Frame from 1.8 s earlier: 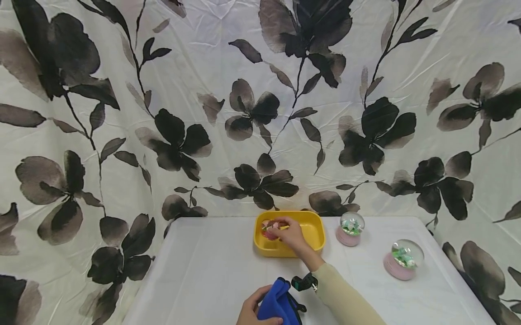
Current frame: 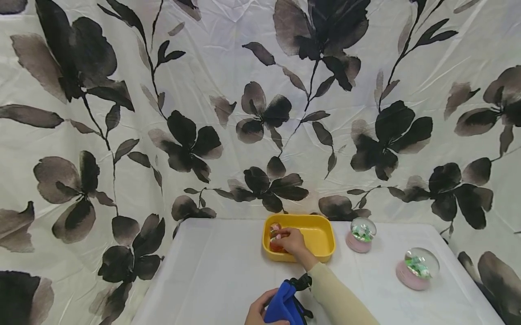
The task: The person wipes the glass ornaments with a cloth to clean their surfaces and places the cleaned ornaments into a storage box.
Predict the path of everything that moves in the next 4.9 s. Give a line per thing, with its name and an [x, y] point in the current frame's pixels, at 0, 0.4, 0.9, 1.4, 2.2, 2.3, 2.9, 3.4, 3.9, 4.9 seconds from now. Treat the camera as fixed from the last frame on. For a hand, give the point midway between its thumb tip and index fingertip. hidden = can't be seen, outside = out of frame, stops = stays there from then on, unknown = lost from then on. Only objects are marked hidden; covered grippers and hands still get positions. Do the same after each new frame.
right hand: [268, 236] [268, 235] [267, 237] [267, 238] [297, 224] [302, 222] [334, 211] [359, 215] [359, 233] [352, 236]

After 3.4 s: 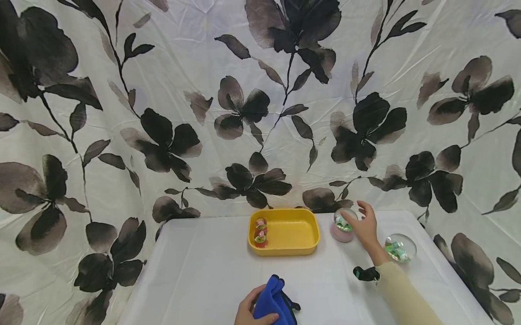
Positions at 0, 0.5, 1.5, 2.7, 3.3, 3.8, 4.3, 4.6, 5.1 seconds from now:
blue cleaning cloth: [275, 303] [275, 304] [276, 302] [272, 294] [270, 287] [270, 290] [274, 300] stops
snow globe with pink base: [344, 226] [344, 226] [345, 225] [341, 235] [321, 262] [301, 278] [290, 283] stops
left hand: [267, 295] [267, 296] [268, 294] [257, 273] [255, 266] [259, 268] [263, 272] [256, 270] [256, 271]
right hand: [341, 206] [342, 224] [335, 228] [329, 240] [313, 265] [294, 278] [290, 281] [285, 280] [289, 276]

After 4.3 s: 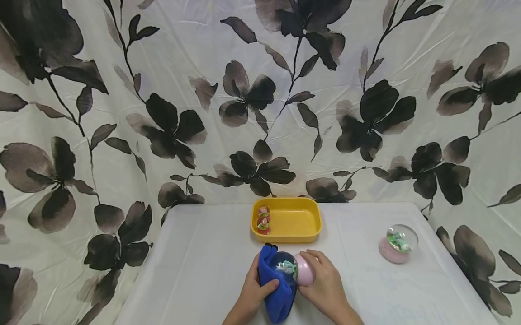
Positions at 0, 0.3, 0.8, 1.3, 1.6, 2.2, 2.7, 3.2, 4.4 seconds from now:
blue cleaning cloth: [275, 285] [274, 286] [274, 286] [275, 285] [269, 281] [265, 280] [267, 282] [266, 284] [262, 282]
snow globe with pink base: [292, 269] [290, 267] [292, 268] [292, 265] [290, 271] [290, 272] [290, 274] [289, 283] [283, 273]
right hand: [291, 268] [286, 267] [291, 263] [296, 265] [294, 266] [292, 264] [291, 269] [284, 290] [284, 269]

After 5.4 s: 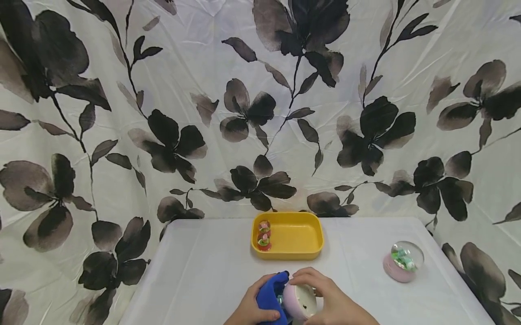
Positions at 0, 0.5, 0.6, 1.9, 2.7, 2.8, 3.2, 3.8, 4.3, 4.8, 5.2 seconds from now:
snow globe with pink base: [295, 300] [286, 285] [286, 284] [298, 286] [300, 299] [300, 297] [294, 290] [292, 288] [297, 292] [295, 283] [291, 282]
left hand: [273, 286] [258, 270] [259, 271] [279, 286] [275, 286] [273, 281] [265, 271] [268, 277] [272, 281] [267, 269] [265, 268]
right hand: [287, 296] [286, 280] [287, 280] [287, 277] [296, 296] [298, 293] [298, 286] [295, 288] [301, 280] [301, 278] [293, 286]

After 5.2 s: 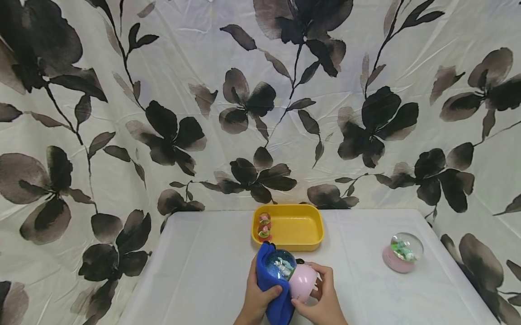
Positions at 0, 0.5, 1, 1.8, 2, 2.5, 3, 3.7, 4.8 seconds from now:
blue cleaning cloth: [275, 285] [275, 284] [273, 277] [277, 288] [277, 289] [271, 287] [270, 291] [283, 302] [277, 295]
snow globe with pink base: [291, 274] [289, 270] [303, 262] [316, 262] [314, 263] [302, 274] [295, 280] [304, 278] [304, 280]
left hand: [266, 260] [265, 260] [264, 256] [266, 265] [266, 266] [262, 264] [264, 267] [278, 278] [266, 274]
right hand: [293, 278] [290, 277] [300, 264] [302, 263] [300, 265] [290, 276] [287, 282] [295, 266] [294, 271]

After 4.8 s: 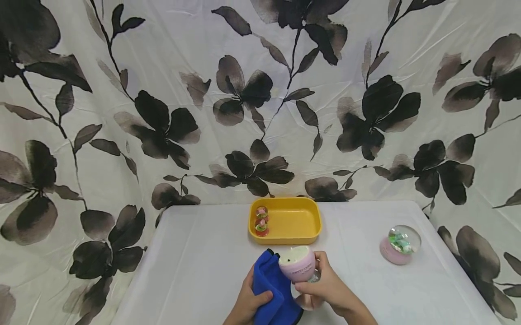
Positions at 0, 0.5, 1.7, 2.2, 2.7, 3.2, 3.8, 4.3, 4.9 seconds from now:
blue cleaning cloth: [275, 290] [273, 286] [274, 287] [276, 280] [279, 277] [276, 288] stops
left hand: [264, 269] [261, 267] [272, 267] [266, 257] [274, 256] [277, 269] [271, 262] [275, 265] [268, 262]
right hand: [293, 266] [298, 269] [297, 273] [295, 264] [301, 258] [297, 263] [294, 274] [297, 264] [291, 272]

